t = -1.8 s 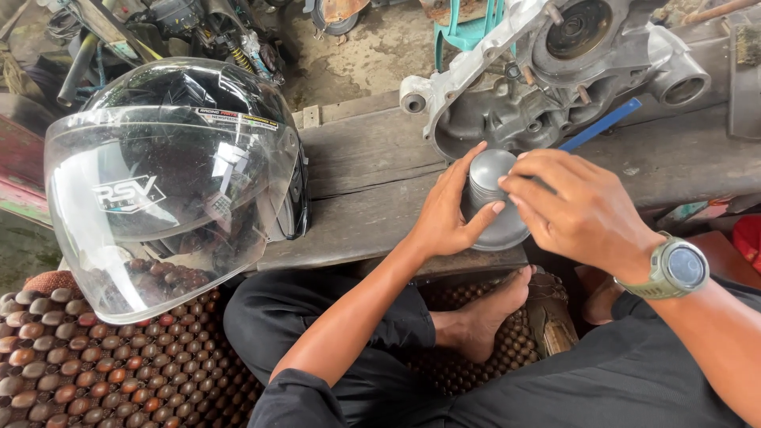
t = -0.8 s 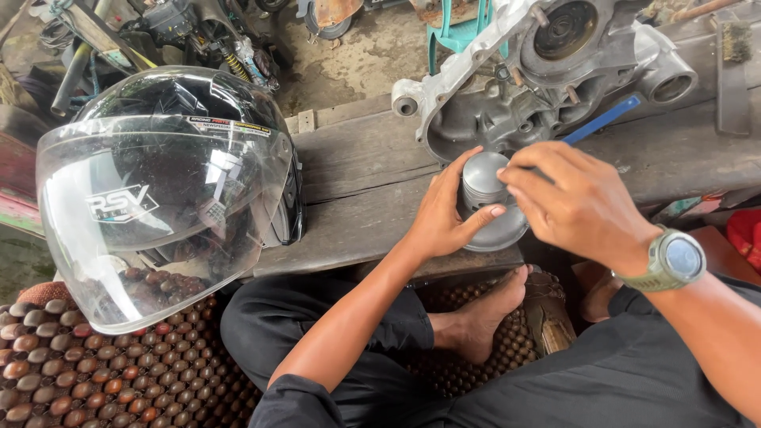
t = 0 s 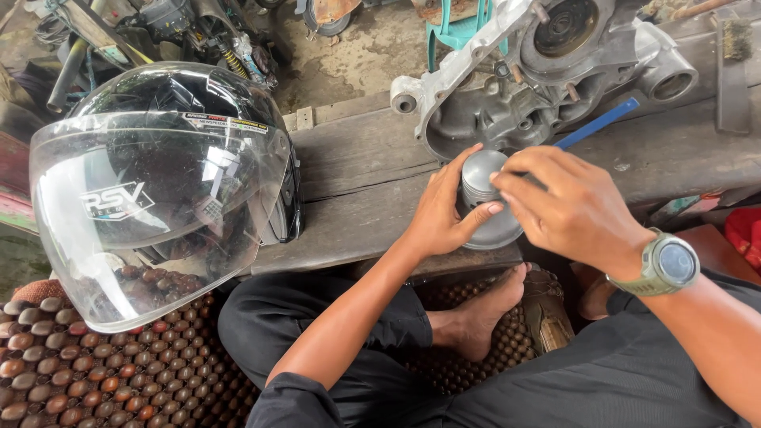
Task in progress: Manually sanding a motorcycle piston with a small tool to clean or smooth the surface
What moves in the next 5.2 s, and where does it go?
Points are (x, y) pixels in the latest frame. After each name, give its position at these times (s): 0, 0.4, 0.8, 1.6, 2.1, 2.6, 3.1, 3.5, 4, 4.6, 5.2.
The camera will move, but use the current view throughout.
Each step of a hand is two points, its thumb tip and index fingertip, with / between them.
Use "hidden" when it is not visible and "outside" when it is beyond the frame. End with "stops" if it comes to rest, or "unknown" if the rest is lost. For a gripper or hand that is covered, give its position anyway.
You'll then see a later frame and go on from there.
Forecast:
blue hacksaw blade: (568, 140) (567, 141) (567, 139) (568, 130) (580, 122) (578, 125) (566, 126) (564, 128) (569, 129) (543, 131) (530, 115)
left hand: (499, 207)/(480, 147) (498, 207)/(481, 148) (498, 207)/(480, 149) (498, 207)/(480, 149) (499, 208)/(481, 150) (499, 208)/(481, 150) (498, 207)/(479, 149) (498, 207)/(482, 149) (496, 212)/(480, 155) (490, 218)/(478, 170) (484, 201)/(472, 154)
right hand: (507, 187)/(498, 181) (510, 184)/(495, 181) (508, 185)/(494, 180) (504, 176)/(494, 172) (515, 159)/(506, 151) (514, 160)/(503, 151) (503, 165)/(494, 167) (512, 170)/(489, 169) (521, 164)/(504, 154) (501, 179)/(486, 168) (497, 161)/(481, 153)

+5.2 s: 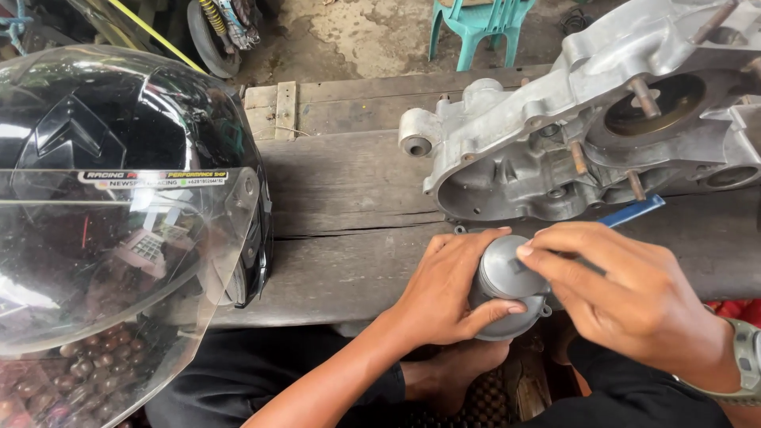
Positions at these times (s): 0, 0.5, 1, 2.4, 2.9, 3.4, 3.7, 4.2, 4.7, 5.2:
blue hacksaw blade: (608, 221) (610, 226) (615, 218) (632, 210) (624, 218) (621, 215) (615, 220) (630, 209) (621, 217) (612, 223)
right hand: (549, 268)/(530, 256) (547, 276)/(528, 261) (555, 261)/(533, 253) (567, 241)/(539, 236) (556, 258)/(534, 248) (554, 258)/(529, 248) (544, 267)/(525, 255) (557, 240)/(534, 234) (541, 260)/(528, 250) (537, 266)/(521, 262)

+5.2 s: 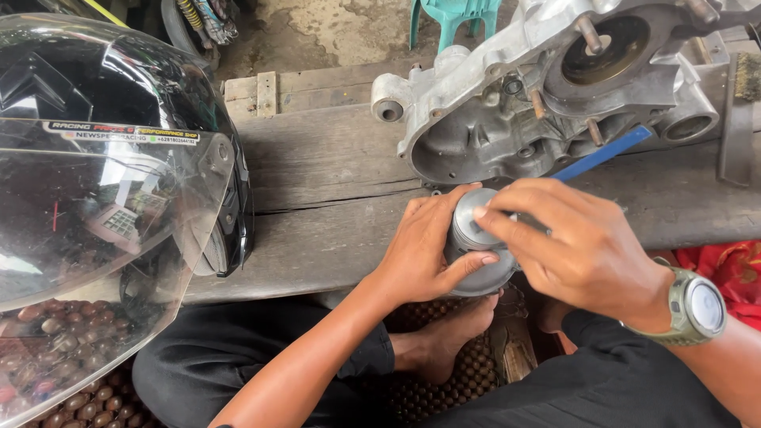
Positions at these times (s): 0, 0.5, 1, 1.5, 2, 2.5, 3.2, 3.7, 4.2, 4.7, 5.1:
blue hacksaw blade: (567, 174) (583, 162) (567, 178) (585, 168) (593, 168) (576, 179) (579, 173) (568, 180) (582, 170) (569, 182) (569, 181)
right hand: (501, 220)/(486, 216) (516, 203)/(496, 197) (494, 241)/(483, 223) (515, 220)/(494, 211) (517, 214)/(504, 204) (505, 240)/(487, 226) (500, 229)/(493, 218) (502, 238)/(484, 225) (512, 211)/(497, 206) (507, 238)/(483, 230) (502, 239)/(483, 227)

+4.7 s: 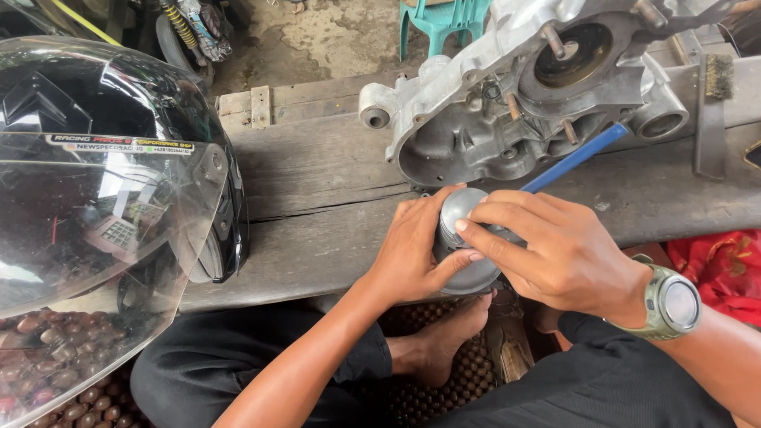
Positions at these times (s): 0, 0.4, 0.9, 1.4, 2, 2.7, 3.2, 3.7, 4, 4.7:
blue hacksaw blade: (545, 180) (545, 179) (562, 163) (556, 172) (549, 174) (544, 180) (558, 166) (548, 177) (557, 169) (549, 169)
right hand: (490, 235)/(466, 227) (485, 236)/(467, 225) (494, 205)/(482, 199) (490, 217)/(477, 209) (490, 220)/(474, 214) (488, 237)/(466, 227) (492, 207)/(479, 201) (480, 233)/(470, 218) (489, 215)/(476, 205) (485, 219)/(475, 213)

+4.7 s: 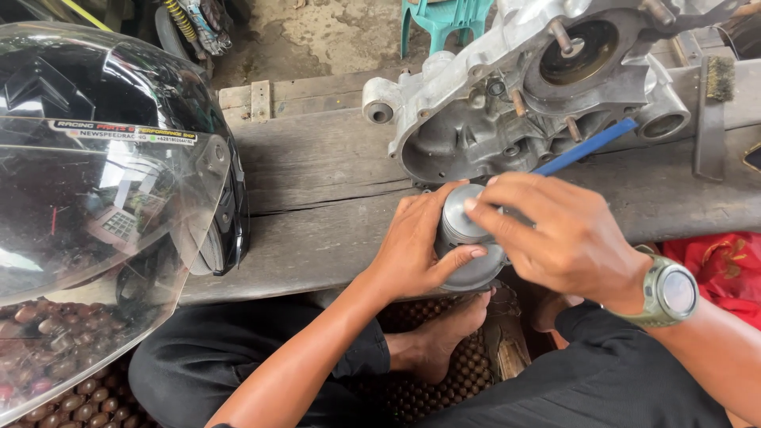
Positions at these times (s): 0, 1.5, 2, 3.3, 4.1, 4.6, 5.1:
blue hacksaw blade: (553, 166) (545, 180) (559, 165) (554, 176) (549, 178) (547, 178) (562, 165)
right hand: (487, 216)/(477, 210) (486, 241)/(466, 228) (495, 210)/(480, 206) (489, 239)/(471, 223) (488, 243)/(468, 226) (487, 242)/(468, 228) (497, 211)/(484, 204)

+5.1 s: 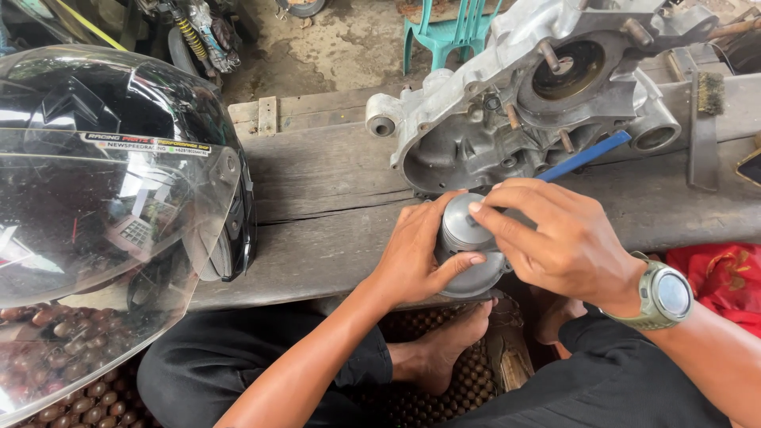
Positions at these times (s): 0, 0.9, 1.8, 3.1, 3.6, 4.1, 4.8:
blue hacksaw blade: (553, 174) (547, 181) (536, 192) (532, 187) (546, 175) (545, 179) (547, 173)
right hand: (492, 218)/(480, 211) (486, 235)/(472, 222) (474, 250)/(464, 240) (470, 245)/(461, 231) (481, 221)/(473, 213) (481, 228)/(471, 219) (495, 223)/(475, 216)

